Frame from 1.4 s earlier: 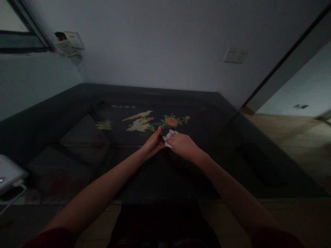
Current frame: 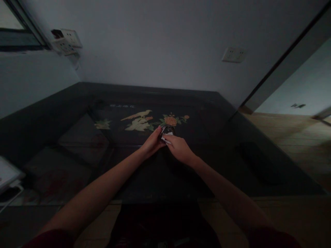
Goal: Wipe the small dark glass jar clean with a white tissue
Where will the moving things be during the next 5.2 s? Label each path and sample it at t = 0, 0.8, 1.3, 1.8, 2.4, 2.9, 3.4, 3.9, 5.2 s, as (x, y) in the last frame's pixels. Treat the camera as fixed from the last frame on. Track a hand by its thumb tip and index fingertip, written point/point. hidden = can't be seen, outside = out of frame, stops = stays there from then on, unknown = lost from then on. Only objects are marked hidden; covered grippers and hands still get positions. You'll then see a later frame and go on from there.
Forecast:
right hand: (168, 143)/(161, 139) (168, 143)/(167, 143) (167, 141)/(161, 134) (168, 145)/(164, 144) (168, 143)/(160, 141) (168, 143)/(161, 138) (169, 147)/(162, 140) (167, 144)/(164, 143) (166, 146)/(161, 140)

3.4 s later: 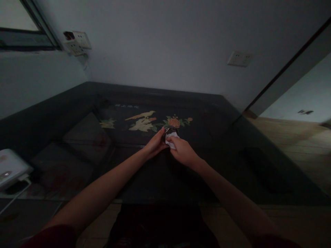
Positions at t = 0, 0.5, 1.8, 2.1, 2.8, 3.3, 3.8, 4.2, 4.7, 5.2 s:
left hand: (165, 127)/(171, 131) (166, 128)/(172, 131) (167, 129)/(171, 131) (166, 129)/(171, 131) (166, 128)/(172, 131) (166, 129)/(171, 131) (171, 137)/(173, 131) (168, 130)/(173, 133) (171, 134)/(173, 133) (167, 127)/(174, 131)
right hand: (172, 148)/(166, 142) (171, 145)/(167, 144) (169, 148)/(164, 141) (167, 150)/(162, 139) (173, 141)/(165, 138) (172, 146)/(165, 141) (175, 143)/(168, 136) (178, 144)/(167, 139) (173, 144)/(166, 136) (175, 144)/(171, 147)

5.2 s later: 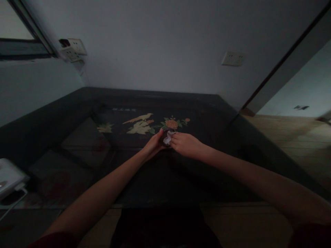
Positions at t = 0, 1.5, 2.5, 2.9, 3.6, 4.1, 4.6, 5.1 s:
right hand: (173, 146)/(169, 149) (171, 147)/(163, 141) (172, 148)/(169, 149) (169, 143)/(162, 138) (170, 146)/(168, 145) (170, 143)/(161, 138) (170, 145)/(168, 146) (169, 145)/(164, 142)

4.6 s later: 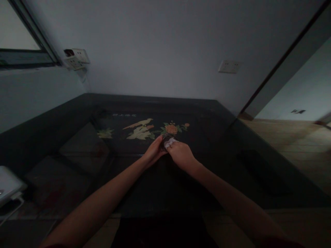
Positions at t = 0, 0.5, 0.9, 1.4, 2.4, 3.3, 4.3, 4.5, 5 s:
right hand: (170, 150)/(168, 151) (169, 150)/(164, 148) (169, 150)/(165, 149) (169, 152)/(165, 150) (170, 151)/(166, 150) (168, 150)/(166, 151) (169, 152)/(166, 152) (170, 153)/(168, 153) (170, 151)/(161, 148)

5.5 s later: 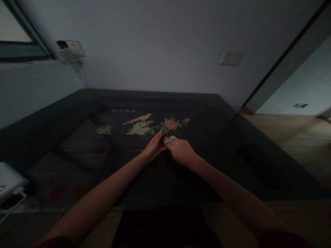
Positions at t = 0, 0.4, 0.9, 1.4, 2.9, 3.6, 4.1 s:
right hand: (170, 147)/(166, 148) (170, 148)/(167, 148) (171, 144)/(163, 139) (170, 146)/(170, 147) (170, 145)/(165, 142) (170, 146)/(168, 145) (169, 147)/(165, 144)

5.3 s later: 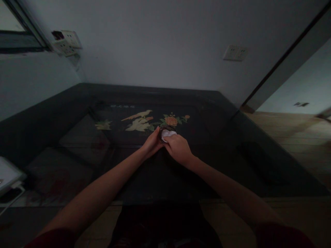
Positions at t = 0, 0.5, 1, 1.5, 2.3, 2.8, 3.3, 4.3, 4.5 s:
right hand: (165, 143)/(164, 142) (169, 141)/(167, 133) (162, 148)/(161, 139) (161, 151)/(160, 136) (161, 146)/(166, 145) (160, 149)/(162, 133) (160, 146)/(164, 141) (160, 146)/(164, 142) (160, 146)/(162, 135)

